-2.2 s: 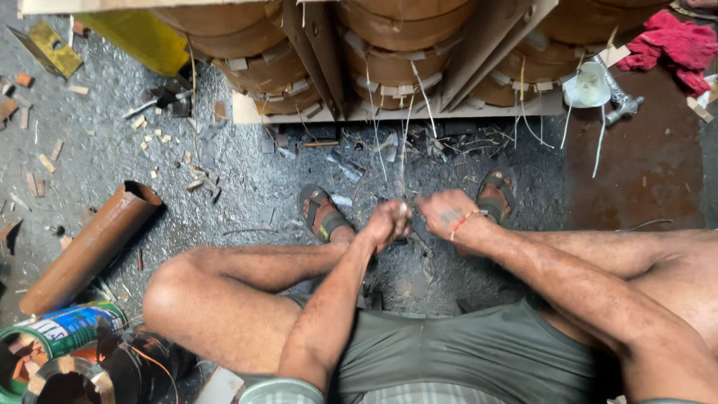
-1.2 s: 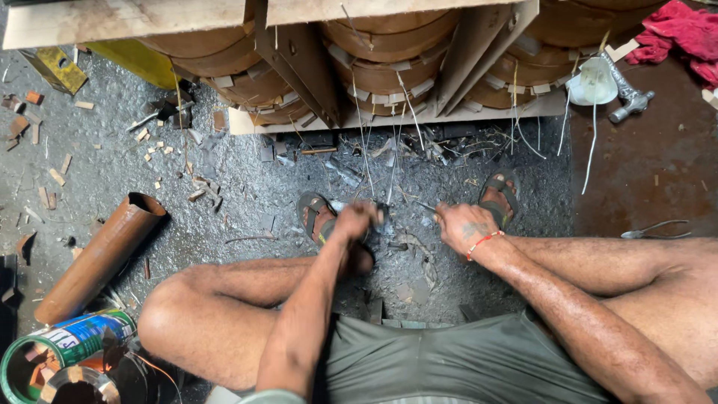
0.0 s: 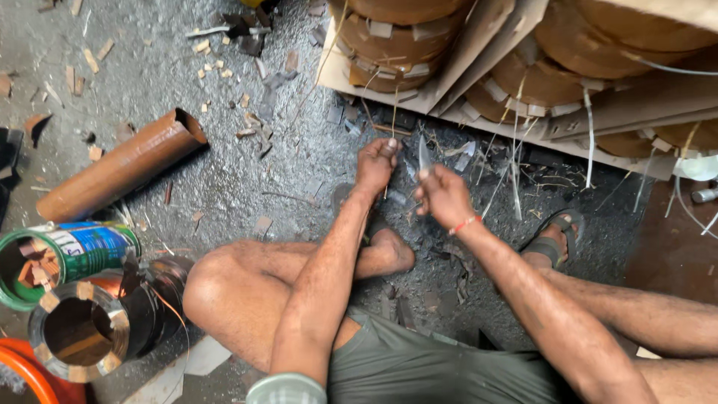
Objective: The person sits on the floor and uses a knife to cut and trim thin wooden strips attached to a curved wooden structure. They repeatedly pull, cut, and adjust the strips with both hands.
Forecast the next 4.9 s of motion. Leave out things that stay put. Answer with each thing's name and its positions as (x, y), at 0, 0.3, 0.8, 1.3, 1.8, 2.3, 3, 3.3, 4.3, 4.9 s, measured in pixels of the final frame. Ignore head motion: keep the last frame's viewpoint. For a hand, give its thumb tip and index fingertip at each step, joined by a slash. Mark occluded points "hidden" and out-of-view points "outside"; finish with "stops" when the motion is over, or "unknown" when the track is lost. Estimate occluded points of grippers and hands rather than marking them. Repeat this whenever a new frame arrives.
small steel knife: (424, 159) (425, 130) (417, 123) (404, 122) (411, 105) (414, 169) (412, 149) (427, 121) (400, 118) (385, 160)
thin coil lead wire: (393, 137) (394, 150) (391, 139) (384, 162) (387, 156) (399, 157) (404, 134) (387, 140) (389, 143) (387, 132)
left hand: (396, 133)/(403, 141) (393, 188)/(398, 198) (370, 105)/(373, 114) (389, 116)/(396, 111) (395, 126)/(401, 109) (402, 112)/(408, 119) (399, 96)/(406, 92) (394, 100)/(401, 101) (394, 117)/(403, 111) (378, 169)/(381, 176)
right hand: (421, 171)/(418, 180) (421, 140)/(415, 149) (419, 130)/(424, 129) (421, 136)/(420, 128) (426, 117)/(428, 117) (401, 162)/(395, 160) (402, 163)/(403, 160) (427, 133)/(429, 126) (411, 124)/(406, 113) (403, 158)/(396, 151)

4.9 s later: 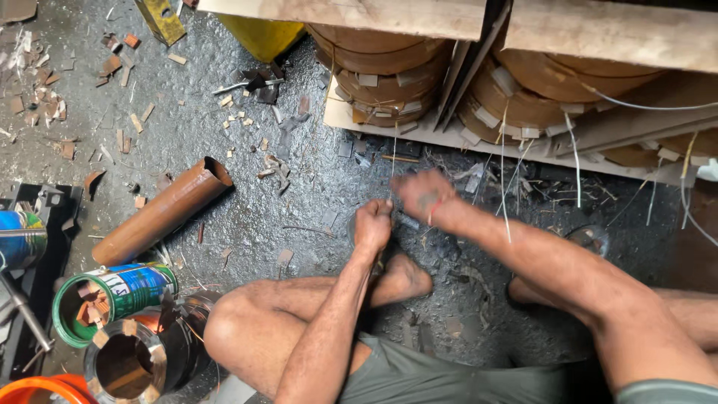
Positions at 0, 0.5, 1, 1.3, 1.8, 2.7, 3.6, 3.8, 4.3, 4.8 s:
small steel knife: (395, 189) (404, 178) (398, 223) (410, 279) (432, 302) (428, 311) (420, 319) (423, 317) (420, 322) (421, 303)
thin coil lead wire: (394, 163) (397, 175) (392, 177) (390, 183) (388, 177) (381, 181) (385, 170) (387, 183) stops
thin coil lead wire: hidden hidden hidden hidden hidden hidden hidden hidden (359, 118) (379, 126)
left hand: (389, 198)/(393, 203) (390, 210)/(399, 217) (384, 224)/(392, 226) (395, 271)/(401, 281) (399, 119)/(396, 130) (387, 130)/(396, 135) (349, 220)/(341, 221) (385, 133)/(393, 143) (355, 211)/(360, 207) (378, 139)/(382, 143)
right hand: (412, 185)/(405, 179) (418, 212)/(412, 200) (415, 227)/(404, 216) (425, 278)/(413, 269) (449, 315)/(448, 308) (446, 322)/(443, 311) (439, 329)/(435, 318) (442, 327)/(437, 317) (440, 330)/(438, 322) (440, 315)/(439, 307)

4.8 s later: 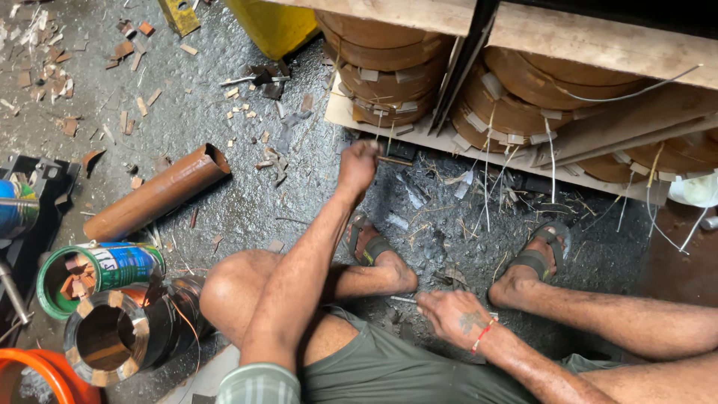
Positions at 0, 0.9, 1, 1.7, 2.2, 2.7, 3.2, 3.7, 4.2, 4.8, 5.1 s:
small steel knife: (405, 300) (396, 123) (394, 125) (396, 131) (378, 158) (374, 220) (399, 223) (364, 155) (397, 186) (385, 125) (377, 131)
thin coil lead wire: (378, 129) (380, 127) (383, 132) (386, 131) (378, 138) (372, 148) (376, 137) stops
thin coil lead wire: hidden hidden hidden hidden hidden hidden hidden (347, 143) (357, 126) (349, 146) (356, 138)
left hand: (376, 141)/(380, 145) (382, 125)/(389, 128) (384, 129)/(391, 127) (384, 135)/(390, 138) (372, 158)/(379, 165) (371, 214)/(375, 218) (374, 152)/(372, 162) (346, 99)/(357, 119) (361, 128)/(371, 135) (341, 128)/(354, 139) (369, 116)/(376, 121)
right hand: (422, 312)/(422, 305) (409, 137)/(409, 131) (409, 139)/(408, 131) (408, 140)/(404, 135) (392, 168)/(384, 158) (382, 225)/(378, 218) (405, 237)/(406, 232) (371, 164)/(364, 153) (400, 194)/(401, 193) (389, 135)/(396, 135) (396, 139)/(396, 127)

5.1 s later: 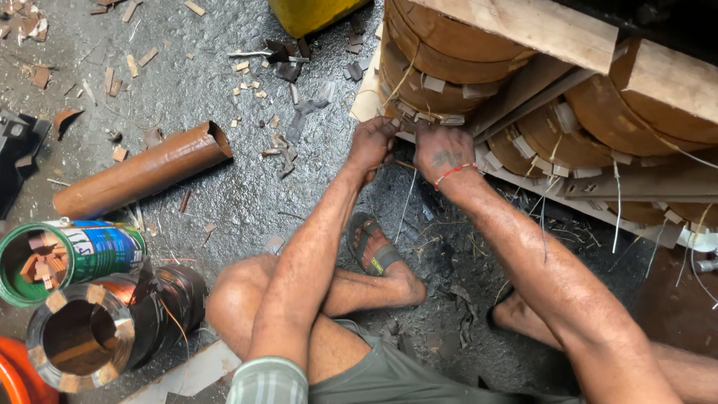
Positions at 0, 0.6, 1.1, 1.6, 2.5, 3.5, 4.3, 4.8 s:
small steel knife: (406, 136) (402, 134) (401, 136) (388, 255) (409, 312) (389, 154) (394, 171) (391, 173)
thin coil lead wire: hidden hidden hidden (391, 75) (374, 76) (385, 102) (393, 136) (386, 135)
left hand: (400, 118)/(406, 125) (395, 132)/(401, 139) (387, 145)/(391, 155) (370, 145)/(364, 140) (372, 94)/(357, 59) (377, 105)/(380, 119) (395, 116)/(401, 120) (393, 97)/(399, 104)
right hand: (426, 147)/(427, 135) (423, 149)/(423, 132) (412, 158)/(409, 147) (401, 271)/(408, 268) (427, 330)/(424, 316) (374, 150)/(371, 153) (379, 182)/(377, 181) (376, 182)/(372, 184)

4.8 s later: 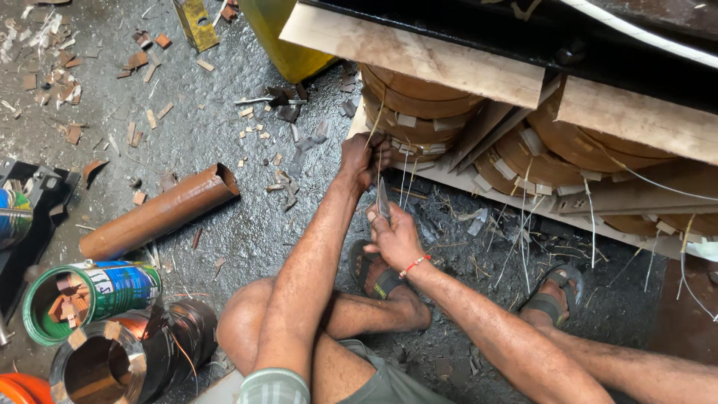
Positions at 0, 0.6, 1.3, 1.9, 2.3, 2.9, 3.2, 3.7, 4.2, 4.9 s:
small steel knife: (383, 202) (385, 141) (368, 168) (361, 205) (355, 215) (351, 259) (376, 288) (395, 278) (412, 276) (419, 291)
thin coil lead wire: (378, 166) (359, 174) (361, 173) (363, 180) (357, 185) (358, 193) (369, 168) (379, 165) stops
left hand: (382, 131)/(388, 137) (371, 148)/(381, 139) (362, 177)/(369, 180) (350, 207)/(356, 216) (344, 209)/(352, 219) (306, 271)/(323, 266) (358, 136)/(363, 140) (310, 273)/(303, 276) (382, 128)/(372, 136) (289, 165)/(275, 158)
right hand: (369, 212)/(366, 213) (397, 162)/(393, 148) (389, 182)/(381, 165) (380, 209)/(372, 195) (379, 218)/(373, 215) (369, 271)/(369, 266) (384, 300)/(385, 293) (403, 289)/(402, 281) (415, 291)/(411, 289) (423, 301)/(422, 303)

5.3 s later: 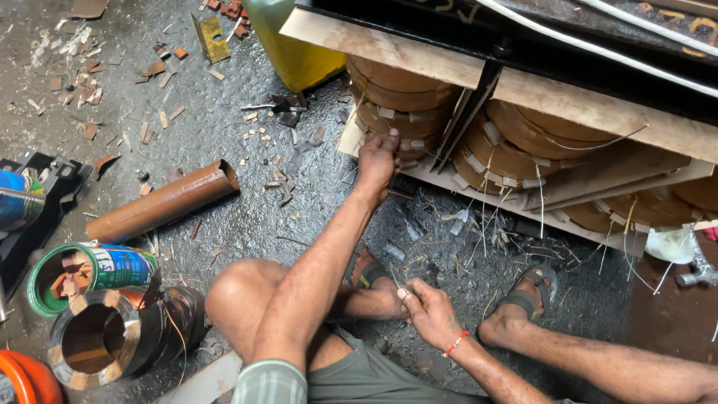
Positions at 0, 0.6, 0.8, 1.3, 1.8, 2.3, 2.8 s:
small steel knife: (397, 282) (415, 258) (418, 235) (427, 168) (401, 135) (399, 137) (386, 157)
thin coil lead wire: (392, 140) (371, 154) (377, 173) (381, 166) (383, 169) (384, 164) (383, 148)
left hand: (397, 130)/(405, 136) (369, 171)/(365, 182) (386, 221)/(380, 232) (386, 127)/(395, 129) (388, 137)/(394, 136) (387, 143)/(397, 138) (377, 170)/(384, 178)
right hand: (402, 292)/(402, 295) (415, 270)/(413, 269) (417, 252)/(411, 252) (431, 185)/(429, 187) (419, 153)/(420, 144) (417, 149)/(414, 140) (403, 177)/(399, 159)

